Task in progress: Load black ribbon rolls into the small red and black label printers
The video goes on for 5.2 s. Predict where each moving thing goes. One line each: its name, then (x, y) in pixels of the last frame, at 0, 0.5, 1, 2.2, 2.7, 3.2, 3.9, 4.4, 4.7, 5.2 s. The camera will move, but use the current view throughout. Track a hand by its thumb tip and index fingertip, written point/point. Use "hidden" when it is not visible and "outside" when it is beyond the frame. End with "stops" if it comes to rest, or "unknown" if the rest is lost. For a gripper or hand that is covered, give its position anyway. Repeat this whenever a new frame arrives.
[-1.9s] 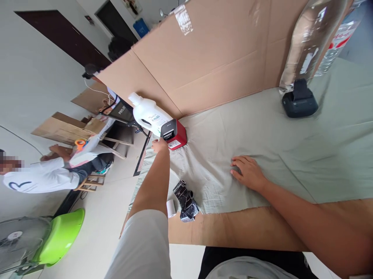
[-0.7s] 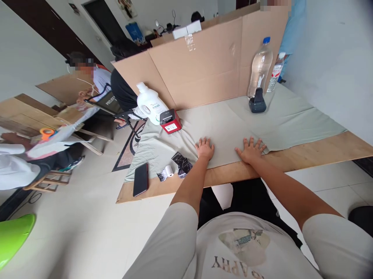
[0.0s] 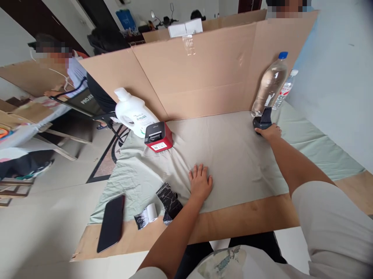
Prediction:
small black label printer: (262, 122) (237, 141) (204, 170) (208, 172) (210, 175) (214, 179) (215, 177) (215, 175) (214, 181) (214, 180)
black ribbon roll: hidden hidden hidden hidden (214, 178) (214, 178) (216, 176) (214, 177) (171, 190) (136, 217)
left hand: (208, 176)/(206, 167) (208, 177)/(209, 170) (195, 169)/(195, 162) (197, 166)/(204, 164) (199, 170)/(205, 169) (203, 176)/(204, 175) (215, 179)/(214, 173) (214, 179)/(215, 172) (174, 192)/(175, 184) (147, 200)/(149, 189)
right hand: (254, 130)/(273, 125) (234, 146)/(245, 136) (221, 175)/(212, 174) (206, 182)/(215, 154) (216, 164)/(214, 159) (216, 159)/(222, 167) stops

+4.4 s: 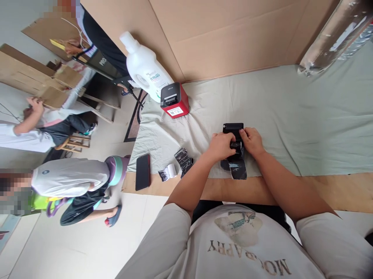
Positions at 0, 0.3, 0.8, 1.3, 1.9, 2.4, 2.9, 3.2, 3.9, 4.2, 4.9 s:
black ribbon roll: (234, 147) (187, 155) (159, 172) (159, 162) stops
black ribbon roll: (182, 157) (182, 157) (182, 157) (190, 150) (234, 147) (235, 149) (235, 148) hidden hidden hidden hidden
left hand: (233, 150)/(235, 143) (191, 157)/(192, 150) (167, 160)/(169, 152) (195, 153)/(196, 145) (233, 150)/(236, 144) (235, 151)/(240, 144) (231, 143)/(232, 145) (221, 142)/(219, 134) (228, 146)/(227, 137) (227, 151)/(224, 139) (227, 146)/(223, 134)
right hand: (240, 129)/(244, 137) (240, 129)/(245, 138) (240, 129)/(243, 138) (239, 129)/(243, 138) (240, 129)/(241, 137) (240, 129)/(241, 137) (250, 125)/(241, 136) (241, 129)/(238, 139) (227, 148)/(227, 137) (232, 153)/(229, 138) (230, 146)/(232, 130)

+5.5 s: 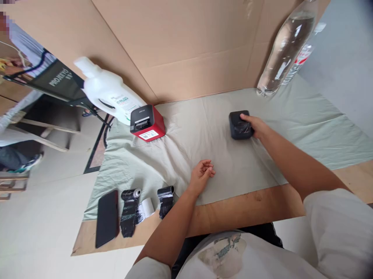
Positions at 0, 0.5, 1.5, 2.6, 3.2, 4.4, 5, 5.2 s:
small black label printer: (240, 125) (271, 108) stops
red and black label printer: (147, 124) (147, 124) (147, 123) (223, 160) stops
left hand: (212, 167)/(210, 162) (212, 167)/(212, 165) (159, 125)/(141, 122) (234, 188)/(215, 170) (213, 195)/(208, 179) (207, 170)/(201, 153) (218, 157)/(224, 152) (218, 160)/(219, 157)
right hand: (237, 115)/(238, 120) (280, 94)/(281, 100) (263, 130)/(264, 126) (239, 185)/(236, 172) (240, 195)/(235, 170) (222, 189)/(222, 176) (241, 186)/(238, 156) (241, 179)/(240, 153)

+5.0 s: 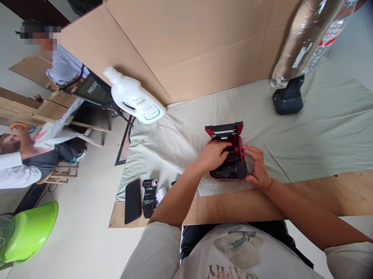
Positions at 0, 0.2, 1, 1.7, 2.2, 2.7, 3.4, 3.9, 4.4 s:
black ribbon roll: (150, 188) (150, 188) (150, 188) (160, 193) (225, 169) (226, 170) hidden hidden hidden
black ribbon roll: (228, 155) (228, 156) (167, 181) (165, 177) stops
left hand: (226, 152)/(232, 148) (226, 156)/(228, 153) (164, 177)/(165, 168) (169, 188)/(175, 189) (237, 153)/(231, 149) (241, 154)/(232, 153) (212, 161)/(212, 140) (219, 175)/(215, 157) (207, 163)/(211, 151)
right hand: (247, 180)/(245, 151) (248, 174)/(247, 148) (247, 169)/(244, 149) (247, 168)/(242, 151) (246, 167)/(243, 150) (246, 166)/(244, 149) (244, 181)/(249, 151) (229, 181)/(236, 157) (246, 156)/(241, 146)

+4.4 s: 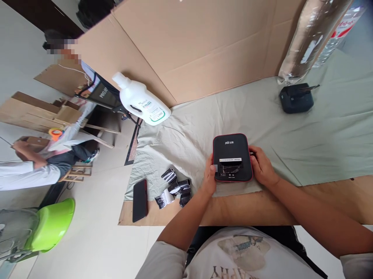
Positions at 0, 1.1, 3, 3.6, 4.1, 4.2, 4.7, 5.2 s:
small black label printer: (296, 98) (296, 98) (229, 158) (231, 160) (230, 159) (230, 159) (234, 159) (231, 156)
red and black label printer: (232, 158) (166, 122) stops
left hand: (211, 164)/(215, 152) (152, 122)/(151, 120) unknown
right hand: (252, 158)/(246, 146) (233, 179)/(227, 164) (224, 161)/(229, 139) (230, 165)/(232, 135) (234, 162)/(229, 138) (234, 160)/(229, 140) (243, 140)/(241, 142) (240, 141)/(238, 145)

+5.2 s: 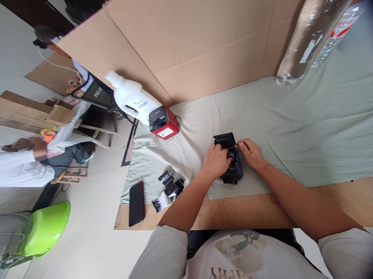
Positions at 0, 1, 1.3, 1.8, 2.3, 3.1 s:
black ribbon roll: (231, 157) (178, 171) (165, 176) stops
black ribbon roll: (166, 178) hidden hidden (140, 171) (230, 157) (230, 162)
left hand: (231, 157)/(229, 154) (183, 170)/(181, 167) (168, 174)/(167, 169) (145, 175)/(143, 167) (226, 165)/(227, 158) (209, 151)/(211, 140)
right hand: (239, 143)/(237, 147) (235, 146)/(240, 150) (235, 146)/(240, 150) (235, 146)/(239, 149) (235, 146)/(239, 150) (253, 135)/(241, 138)

